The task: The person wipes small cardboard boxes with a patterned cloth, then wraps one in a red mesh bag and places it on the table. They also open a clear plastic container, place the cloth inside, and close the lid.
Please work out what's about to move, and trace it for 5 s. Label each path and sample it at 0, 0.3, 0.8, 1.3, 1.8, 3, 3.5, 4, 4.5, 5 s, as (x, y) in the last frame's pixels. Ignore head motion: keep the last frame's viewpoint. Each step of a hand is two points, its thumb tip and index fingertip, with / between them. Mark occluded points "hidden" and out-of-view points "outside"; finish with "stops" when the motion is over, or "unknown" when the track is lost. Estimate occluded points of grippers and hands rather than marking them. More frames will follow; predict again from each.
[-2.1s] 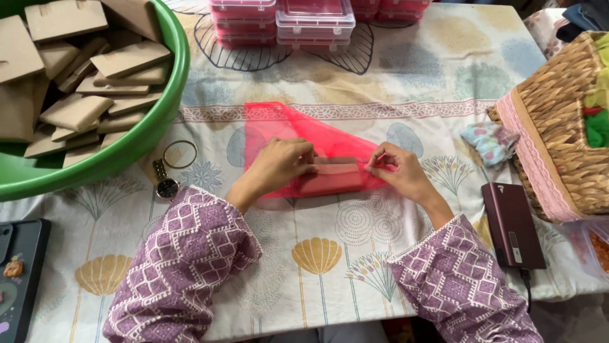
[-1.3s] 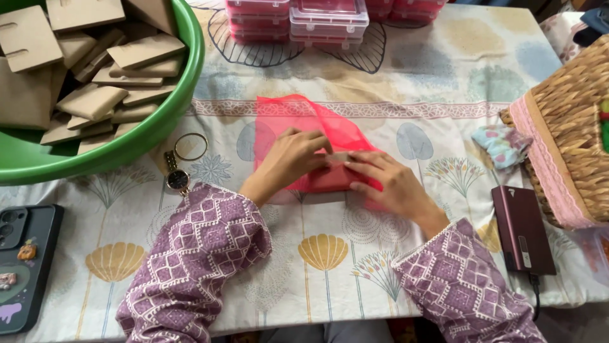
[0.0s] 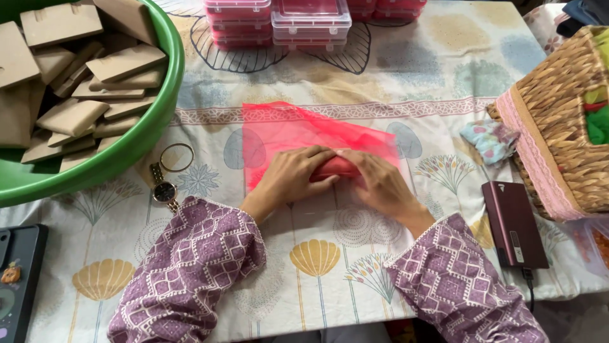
red mesh fabric: (317, 138) (320, 143) (324, 147) (325, 161) (329, 156) (329, 166) (330, 170) (330, 172) (333, 171) (326, 171)
left hand: (334, 182)/(331, 154) (317, 177)/(319, 148) (317, 166)/(310, 138) (312, 158)/(307, 151) (292, 148)/(289, 139) (320, 162)/(315, 146) (331, 193)/(324, 165) (320, 195)/(327, 171) (323, 197)/(336, 148) (322, 159)/(315, 157)
right hand: (349, 183)/(344, 152) (351, 176)/(346, 147) (354, 170)/(356, 146) (354, 173)/(355, 143) (372, 154)/(383, 128) (382, 152)/(385, 145) (351, 173)/(346, 144) (357, 178)/(349, 154) (382, 169)/(387, 164) (341, 197)/(337, 178)

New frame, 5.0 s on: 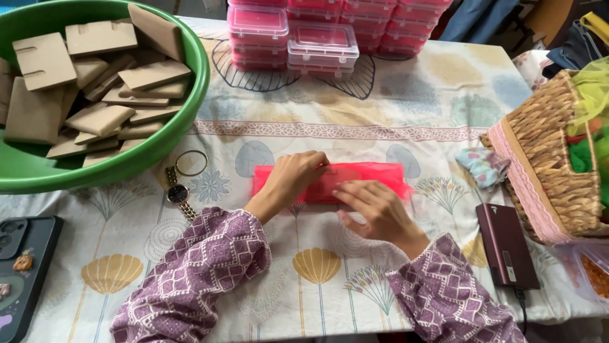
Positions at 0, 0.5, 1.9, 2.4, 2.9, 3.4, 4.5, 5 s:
red mesh fabric: (331, 181) (335, 180) (330, 176) (329, 177) (327, 176) (327, 175) (337, 179) (347, 181)
left hand: (328, 170)/(322, 168) (325, 175)/(320, 170) (309, 189)/(323, 166) (281, 134)/(283, 121) (243, 133)/(229, 112) (282, 165)/(259, 132) (315, 148)/(307, 131) (327, 161)/(326, 146)
right hand: (344, 207)/(341, 188) (346, 202)/(348, 165) (345, 204)/(342, 169) (348, 204)/(343, 173) (350, 205)/(345, 174) (350, 204)/(346, 171) (334, 221)/(335, 172) (335, 224)/(335, 179)

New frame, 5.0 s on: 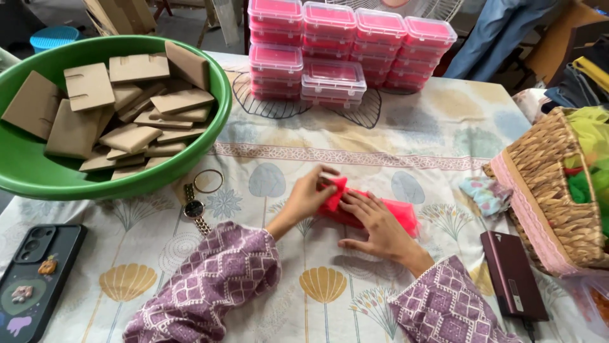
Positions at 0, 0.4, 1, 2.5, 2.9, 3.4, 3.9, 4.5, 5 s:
red mesh fabric: (352, 205) (353, 205) (355, 207) (354, 205) (344, 202) (343, 203) (334, 200) (337, 201) (366, 198)
left hand: (334, 185)/(333, 172) (336, 176)/(339, 175) (339, 203)/(342, 191) (349, 217)/(346, 185) (353, 220)/(339, 174) (335, 196)/(329, 177) (328, 189)/(315, 172) (319, 180)/(313, 174) (355, 205)/(351, 190)
right hand: (339, 246)/(341, 203) (344, 229)/(348, 198) (356, 218)/(352, 208) (380, 193)/(378, 198) (361, 205)/(348, 193) (365, 212)/(358, 187) (336, 233)/(336, 195) (344, 222)/(342, 187) (369, 204)/(370, 188)

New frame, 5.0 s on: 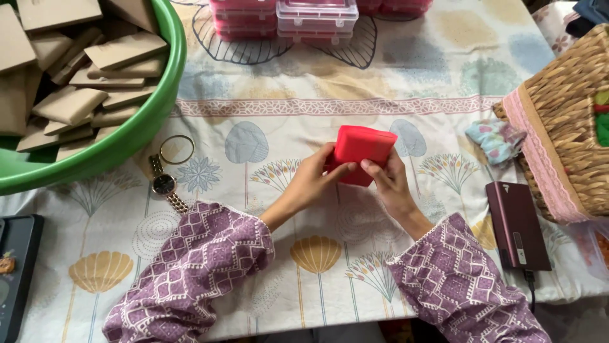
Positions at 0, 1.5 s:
red mesh fabric: (363, 154) (222, 114)
left hand: (351, 165)/(346, 147) (277, 134)/(250, 97)
right hand: (367, 162)/(367, 142) (346, 162)/(346, 146)

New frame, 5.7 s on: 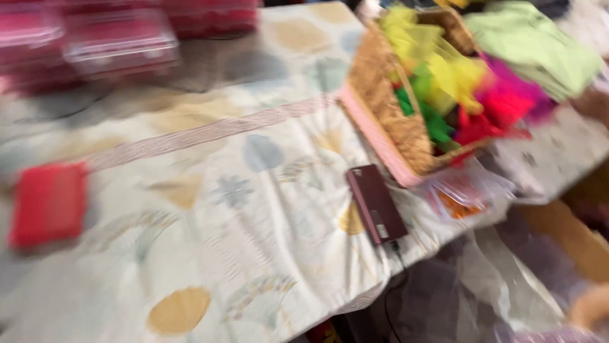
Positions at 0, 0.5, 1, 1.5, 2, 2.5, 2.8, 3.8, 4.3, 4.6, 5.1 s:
patterned cloth: hidden outside outside (230, 331) (276, 130) (247, 140) (224, 158) (228, 148) (195, 204) (404, 156) (220, 179)
clear plastic container with hinged lid: hidden (247, 220) (218, 231) (218, 231) (226, 222) (194, 183) (171, 178) (133, 171) (157, 180) (171, 182) (205, 184)
right hand: (522, 180)/(531, 176) (287, 212)/(287, 194) outside/(357, 312) (238, 334)/(241, 285) (282, 111)/(284, 109) (227, 121)/(237, 135) (193, 132)/(189, 133) (198, 158)/(219, 154) (173, 225)/(185, 196) (395, 127)/(386, 131) (223, 181)/(221, 160)

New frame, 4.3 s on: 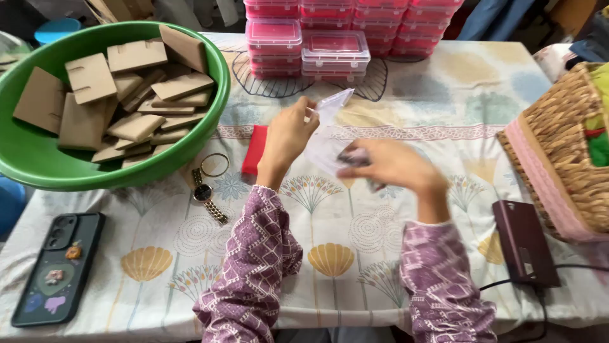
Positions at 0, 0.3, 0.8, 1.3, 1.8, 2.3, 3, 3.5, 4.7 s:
patterned cloth: (360, 164) outside (379, 152) (357, 165) (373, 156) (373, 176) (420, 185) (408, 169) (379, 164)
clear plastic container with hinged lid: (328, 133) (333, 140) (354, 152) (346, 141) (346, 142) (347, 117) (408, 116) (394, 84) (277, 11)
left hand: (319, 117)/(311, 106) (312, 119)/(306, 110) (326, 131)/(320, 121) (332, 143)/(319, 123) (354, 185)/(321, 142) (325, 138)/(305, 119) (347, 106)/(350, 107) (375, 128)/(357, 82) (296, 72)/(271, 45)
right hand: (342, 174)/(349, 155) outside/(607, 162) (382, 154)/(387, 135) (357, 164)/(358, 158) (381, 153)/(374, 150) (381, 149)/(375, 149) (404, 138)/(388, 141) (405, 137)/(385, 140) (384, 137)/(380, 125)

